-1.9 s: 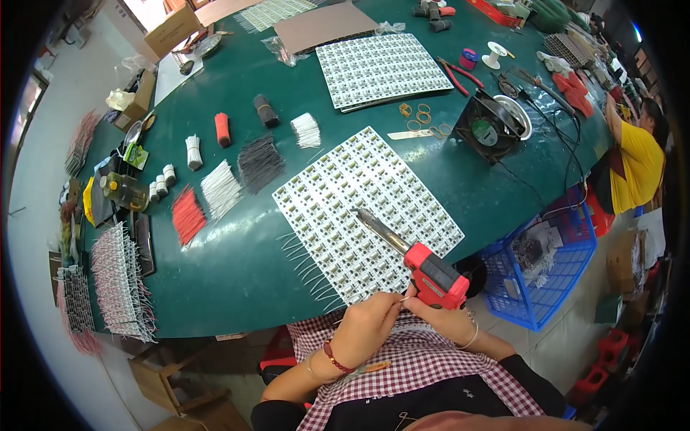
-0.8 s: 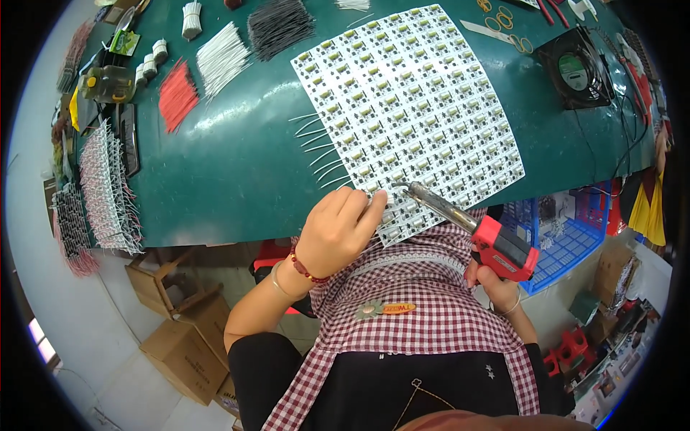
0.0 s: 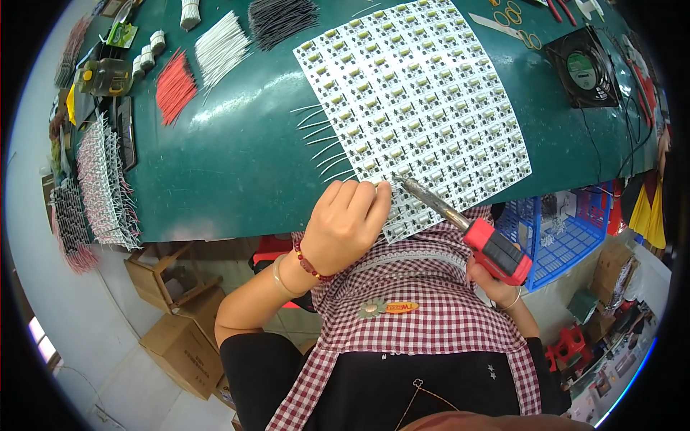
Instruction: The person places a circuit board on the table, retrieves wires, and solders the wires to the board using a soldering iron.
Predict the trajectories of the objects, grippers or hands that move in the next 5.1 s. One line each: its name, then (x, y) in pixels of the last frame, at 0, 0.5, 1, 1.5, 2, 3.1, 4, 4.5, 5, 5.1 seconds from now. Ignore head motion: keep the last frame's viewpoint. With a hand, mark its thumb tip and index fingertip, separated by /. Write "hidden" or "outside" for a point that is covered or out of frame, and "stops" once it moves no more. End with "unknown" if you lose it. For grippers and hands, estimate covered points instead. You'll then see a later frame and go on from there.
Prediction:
red soldering gun: (482, 238) (488, 237) (501, 237) (508, 231) (497, 244) (496, 251) (491, 254) (490, 252) (500, 250) (504, 248)
short white wires: (388, 183) (386, 183) (383, 183) (380, 183) (384, 186) (387, 184) (386, 185) (385, 185) (380, 183) (361, 185)
left hand: (372, 202)/(386, 183) (373, 203)/(386, 183) (374, 203)/(385, 183) (366, 209)/(379, 188) (373, 214)/(389, 195) (372, 207)/(388, 192) (370, 206)/(388, 192) (371, 206)/(388, 191) (364, 210)/(379, 192) (354, 210)/(366, 191)
right hand: (465, 270)/(468, 260) (469, 271)/(472, 262) (476, 273)/(479, 254) (493, 270)/(486, 231) (478, 283)/(477, 252) (473, 286)/(475, 281) (470, 288)/(474, 281) (470, 286)/(473, 278) (475, 283)/(477, 274) (477, 283)/(479, 268)

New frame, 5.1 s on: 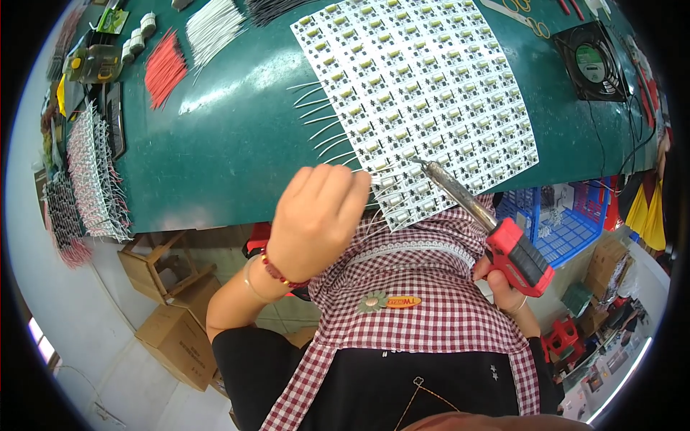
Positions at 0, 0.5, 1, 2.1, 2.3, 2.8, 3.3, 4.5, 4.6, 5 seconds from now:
red soldering gun: (507, 239) (494, 224) (492, 229) (493, 219) (490, 221) (497, 219) (492, 215) (505, 210) (499, 208) (492, 207)
short white wires: (361, 170) (378, 152) hidden hidden hidden hidden (370, 136) (352, 138) hidden hidden
left hand: (353, 197)/(367, 177) (362, 175)/(379, 159) unknown
right hand: (479, 275)/(481, 259) (471, 266)/(470, 255) (469, 271)/(472, 264) (471, 260)/(471, 251) (470, 259)/(472, 250) (474, 260)/(475, 248) (472, 259)/(471, 243) (481, 255)/(481, 223) (478, 253)/(477, 228) (472, 252)/(473, 228)

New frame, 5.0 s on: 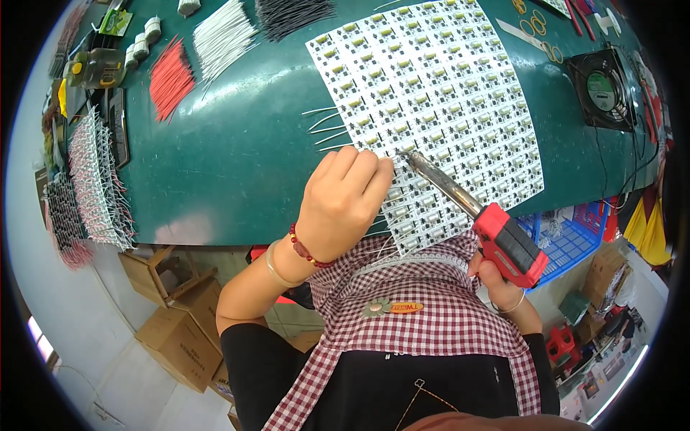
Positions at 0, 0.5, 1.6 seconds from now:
red soldering gun: (493, 224) (505, 227) (508, 223)
right hand: (472, 266)/(473, 244) (475, 269)/(476, 254) (484, 274)/(482, 229)

